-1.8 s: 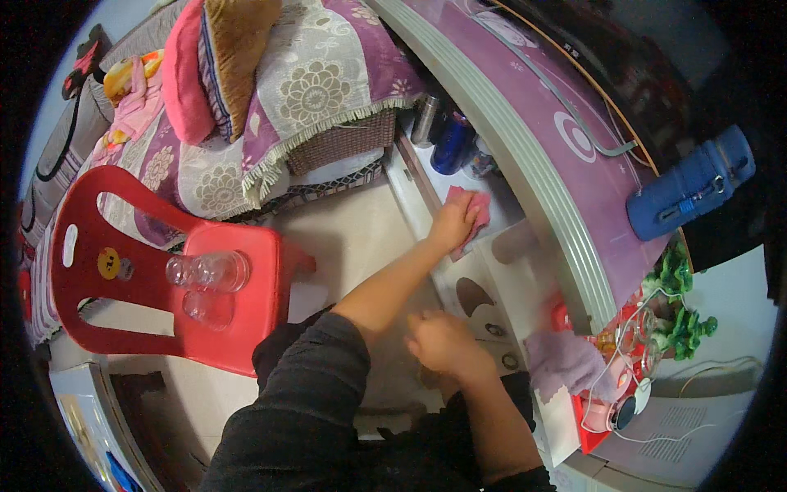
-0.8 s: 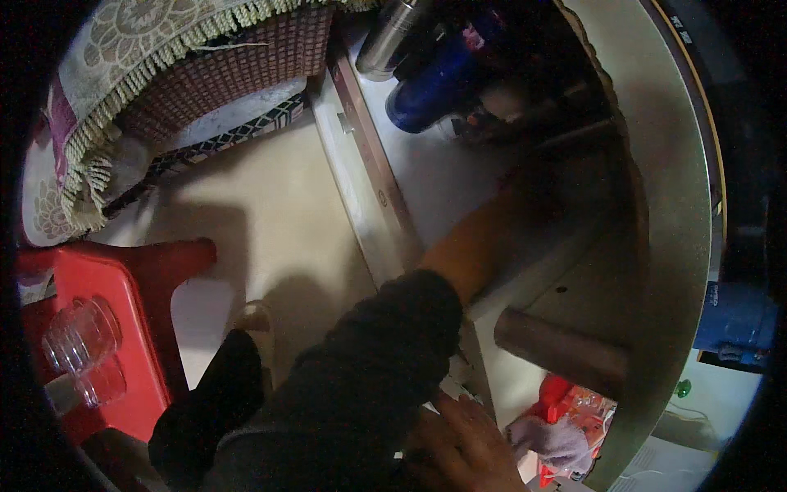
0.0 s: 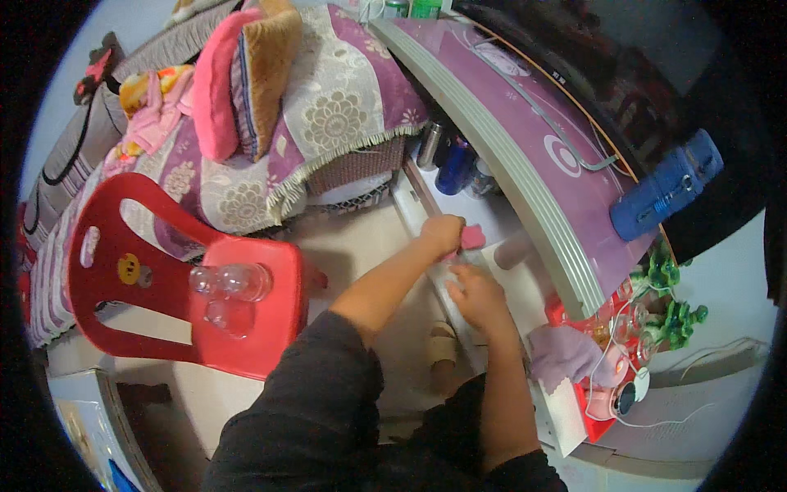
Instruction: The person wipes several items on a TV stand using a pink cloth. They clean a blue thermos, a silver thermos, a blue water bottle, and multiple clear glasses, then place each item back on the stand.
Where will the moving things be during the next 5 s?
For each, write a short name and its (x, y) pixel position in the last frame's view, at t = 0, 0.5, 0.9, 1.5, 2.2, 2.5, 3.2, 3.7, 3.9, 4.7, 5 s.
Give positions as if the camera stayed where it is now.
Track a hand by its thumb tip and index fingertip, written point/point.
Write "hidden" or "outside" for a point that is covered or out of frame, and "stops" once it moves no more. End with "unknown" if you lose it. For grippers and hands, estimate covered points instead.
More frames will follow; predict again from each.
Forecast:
pink cloth: (469, 239) (462, 263) (463, 244) (434, 248) (490, 291) (461, 287) (457, 258) (450, 247) (454, 257) (426, 257) (444, 288)
left hand: (458, 237)/(460, 230) (455, 215)/(475, 223) (440, 206)/(451, 209) (433, 198)/(451, 203) (489, 255)/(496, 251) (449, 224)/(435, 235) (407, 190)/(424, 196) (409, 191)/(423, 195) (429, 209)/(427, 195) (408, 213)/(411, 200) (421, 212)/(422, 196)
right hand: (450, 285)/(457, 270) (475, 250)/(469, 232) (488, 247)/(490, 240) (469, 254)/(465, 252) (470, 269)/(449, 261) (449, 289)/(450, 259) (508, 255)/(474, 239) (492, 248)/(479, 239) (500, 246)/(489, 240) (440, 273)/(443, 268) (486, 248)/(455, 243)

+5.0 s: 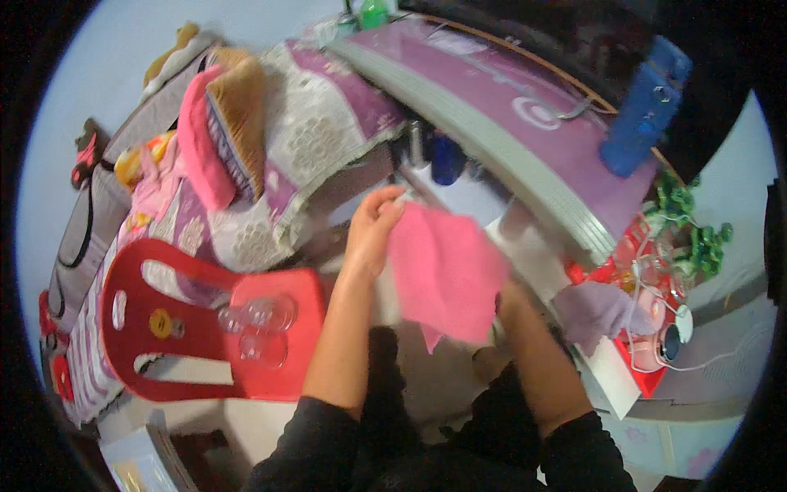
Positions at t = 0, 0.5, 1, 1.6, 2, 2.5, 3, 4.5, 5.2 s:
pink cloth: (445, 272) (444, 249) (407, 225) (510, 221) (491, 214) (418, 239) (453, 239) (449, 245) (505, 252)
large blue thermos with strap: (644, 108) (644, 108) (642, 96) (461, 136) (373, 204) (374, 191) (372, 207) (421, 195) (450, 266)
left hand: (402, 205)/(400, 191) (424, 129)/(415, 117) (650, 120)/(604, 66) (405, 132)/(463, 115) (334, 204)/(371, 188) (376, 196)/(391, 191) (353, 199)/(382, 183) (437, 216)/(413, 191) (417, 245)/(456, 250)
right hand: (474, 221)/(444, 226) (487, 220)/(443, 218) (447, 234)/(418, 230) (515, 198)/(486, 182) (538, 193)/(504, 178) (425, 246)/(432, 203) (459, 197)/(432, 199) (460, 215)/(464, 191) (511, 190)/(478, 184)

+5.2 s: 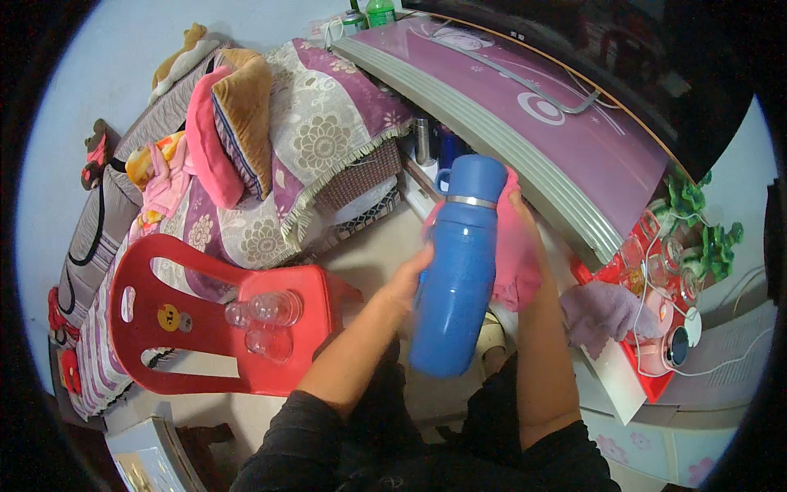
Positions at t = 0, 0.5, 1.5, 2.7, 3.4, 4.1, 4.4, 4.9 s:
pink cloth: (514, 252) (504, 241) (503, 249) (443, 256) (457, 262) (459, 209) (444, 210) (447, 199)
large blue thermos with strap: (457, 264) (463, 256) (441, 266) (417, 211) (400, 193) (370, 205) (372, 205) (362, 207)
left hand: (425, 242)/(465, 248) (468, 260)/(470, 238) (435, 301)/(442, 237) (407, 208)/(423, 199) (356, 194)/(396, 181) (324, 201)/(371, 187) (326, 200)/(375, 183) (310, 205)/(366, 184)
right hand: (521, 189)/(488, 183) (494, 197)/(489, 174) (485, 206)/(479, 209) (448, 211)/(453, 185) (452, 226)/(452, 196) (498, 174)/(467, 163) (472, 194)/(443, 180) (442, 192)/(429, 172)

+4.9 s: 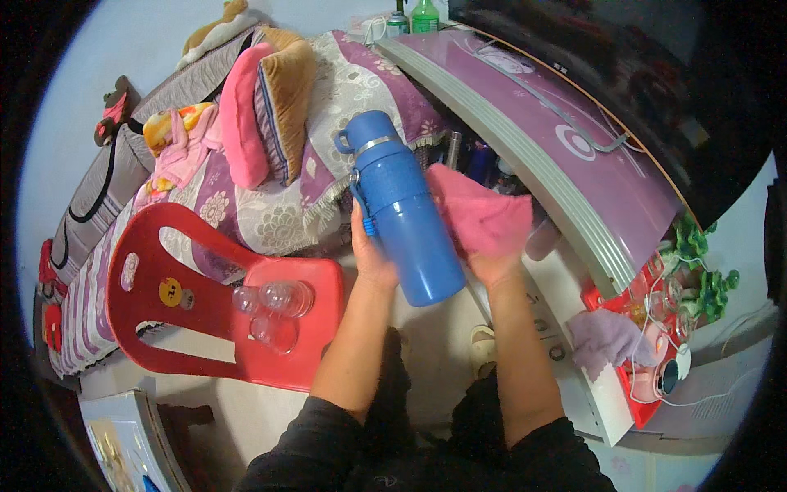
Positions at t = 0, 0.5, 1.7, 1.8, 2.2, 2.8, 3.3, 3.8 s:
pink cloth: (482, 214) (497, 227) (537, 230) (532, 231) (545, 229) (545, 221) (531, 226) (511, 234)
large blue thermos with strap: (401, 209) (415, 209) (483, 276) (483, 271) (497, 277) (486, 270) (483, 266) (418, 218)
left hand: (349, 199)/(406, 187) (368, 198)/(418, 189) (483, 251)/(493, 244) (494, 257)/(488, 239) (490, 259)/(492, 239) (502, 270)/(485, 233) (499, 258)/(477, 231) (388, 192)/(403, 191)
right hand: (480, 207)/(468, 186) (525, 207)/(495, 188) (535, 204)/(519, 199) (535, 203)/(519, 198) (538, 203)/(517, 194) (553, 204)/(530, 192) (551, 202)/(522, 186) (536, 219)/(508, 203)

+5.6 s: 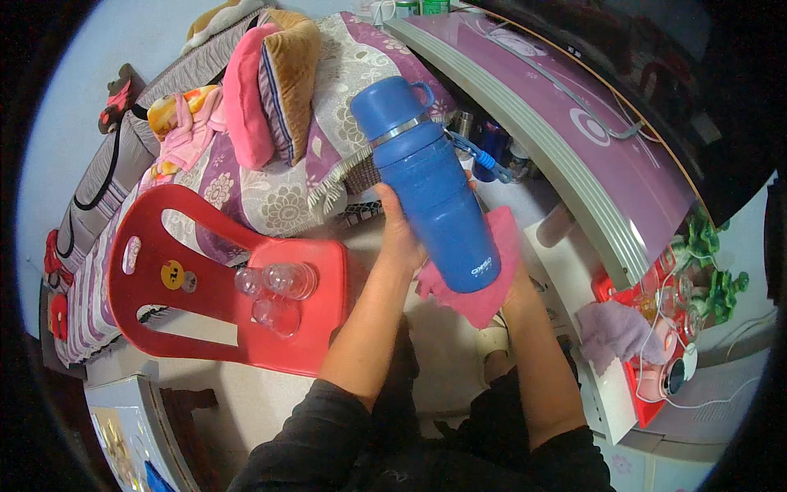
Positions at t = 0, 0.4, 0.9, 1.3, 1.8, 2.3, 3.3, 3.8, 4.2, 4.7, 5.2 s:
pink cloth: (484, 285) (469, 237) (493, 233) (504, 231) (518, 226) (543, 237) (524, 200) (471, 280) (488, 289) (474, 281) (499, 270)
large blue thermos with strap: (429, 187) (421, 184) (473, 196) (495, 214) (506, 215) (512, 255) (484, 243) (424, 188) (453, 198) (480, 167) (519, 173)
left hand: (372, 184)/(446, 163) (398, 179)/(421, 178) (459, 194)/(457, 184) (491, 222)/(469, 198) (503, 253)/(470, 197) (499, 259)/(495, 232) (486, 232)/(470, 217) (431, 185)/(411, 176) (465, 207)/(438, 186) (486, 180)/(452, 163) (537, 188)/(529, 172)
right hand: (487, 217)/(467, 227) (455, 241)/(472, 210) (488, 221)/(494, 194) (509, 206)/(509, 192) (519, 200)/(518, 191) (545, 201)/(546, 177) (498, 205)/(502, 186) (480, 232)/(467, 231) (504, 241)/(495, 239) (483, 251)/(471, 248) (510, 257)/(498, 257)

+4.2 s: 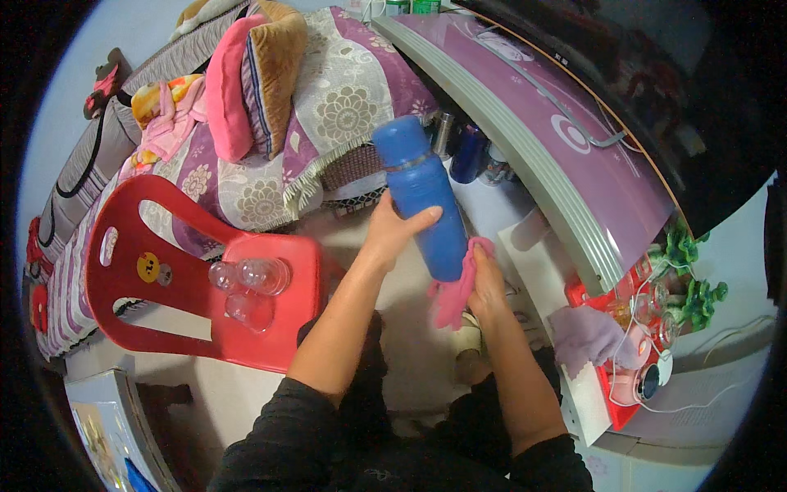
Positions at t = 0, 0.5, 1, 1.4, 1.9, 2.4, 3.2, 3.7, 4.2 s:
pink cloth: (457, 289) (443, 281) (469, 271) (475, 276) (455, 281) (460, 290) (469, 282) (491, 228) (463, 294)
large blue thermos with strap: (423, 199) (453, 168) (493, 175) (516, 180) (510, 175) (520, 177) (515, 185) stops
left hand: (436, 208)/(410, 185) (460, 181)/(427, 163) (511, 190)/(504, 174) (519, 178)/(517, 169) (515, 209)/(506, 194) (524, 223)/(519, 219) (510, 214)/(511, 211) (449, 174)/(457, 185) (448, 229)/(474, 237)
right hand: (475, 242)/(466, 240) (453, 251)/(441, 248) (480, 258)/(468, 258) (490, 271)/(481, 265) (469, 276)/(463, 271) (474, 296)/(468, 295) (491, 275)/(482, 273) (492, 227)/(491, 213) (494, 210)/(473, 217)

